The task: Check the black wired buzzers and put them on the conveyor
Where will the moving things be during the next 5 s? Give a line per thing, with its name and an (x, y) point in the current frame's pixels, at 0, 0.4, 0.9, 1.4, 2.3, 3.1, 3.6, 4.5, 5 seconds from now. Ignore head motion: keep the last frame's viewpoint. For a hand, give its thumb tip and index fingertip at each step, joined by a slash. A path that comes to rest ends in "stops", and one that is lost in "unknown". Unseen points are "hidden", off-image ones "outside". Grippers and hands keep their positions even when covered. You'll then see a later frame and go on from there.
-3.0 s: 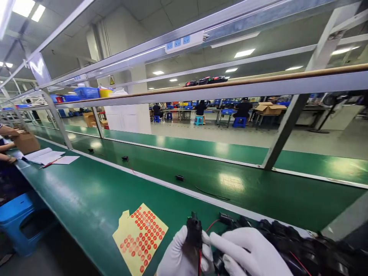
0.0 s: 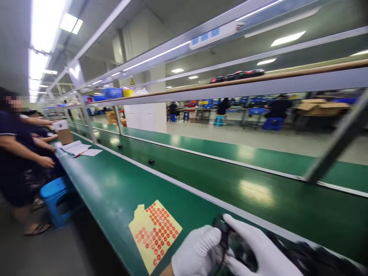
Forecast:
black wired buzzer: (221, 232) (227, 238) (226, 232) (226, 247) (229, 186) (132, 153) stops
black wired buzzer: hidden hidden hidden hidden hidden (244, 222) (231, 229) (244, 255) (260, 261)
left hand: (219, 230)/(232, 243) (220, 223)/(245, 251) (226, 228)/(238, 242) (242, 265)/(235, 239) (195, 208)/(198, 202) (205, 217)/(205, 213) (217, 227)/(238, 250) outside/(251, 260) outside/(251, 250)

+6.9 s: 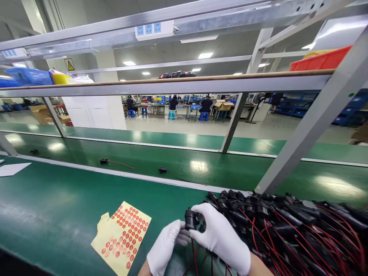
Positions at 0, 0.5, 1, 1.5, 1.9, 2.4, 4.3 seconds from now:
black wired buzzer: (191, 219) (197, 242) (188, 234) (180, 227) (186, 216) (189, 223) (183, 156)
left hand: (181, 218)/(192, 230) (198, 243)/(200, 246) unknown
right hand: (196, 230)/(191, 216) (207, 233)/(204, 241) unknown

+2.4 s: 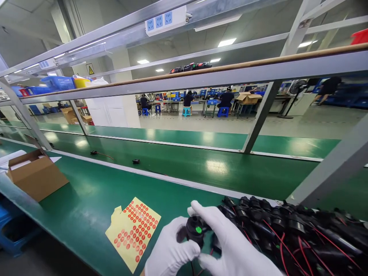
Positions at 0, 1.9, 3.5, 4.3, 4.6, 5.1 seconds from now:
black wired buzzer: (195, 231) (192, 157) (148, 168) stops
black wired buzzer: hidden hidden (194, 213) (194, 233) (197, 225) (199, 227)
left hand: (202, 246)/(202, 229) (167, 201)/(170, 194) (192, 218)/(197, 217) (202, 234)/(204, 226) (197, 224)/(207, 220) (190, 218)/(212, 235)
right hand: (208, 247)/(192, 206) (194, 164)/(193, 159) (192, 219)/(183, 208) (206, 229)/(202, 234) (204, 228)/(194, 205) (202, 216)/(192, 214)

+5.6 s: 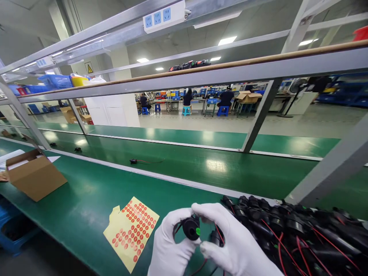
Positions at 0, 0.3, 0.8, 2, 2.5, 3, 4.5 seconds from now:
black wired buzzer: (192, 228) (201, 229) (194, 217) (178, 169) stops
black wired buzzer: hidden hidden hidden (206, 199) (201, 207) (192, 221) (201, 227)
left hand: (198, 233)/(190, 214) (202, 240)/(189, 215) (180, 211)/(201, 225) (188, 208)/(194, 211) unknown
right hand: (197, 238)/(191, 209) (199, 238)/(192, 217) (190, 221)/(184, 215) (204, 203)/(203, 198) unknown

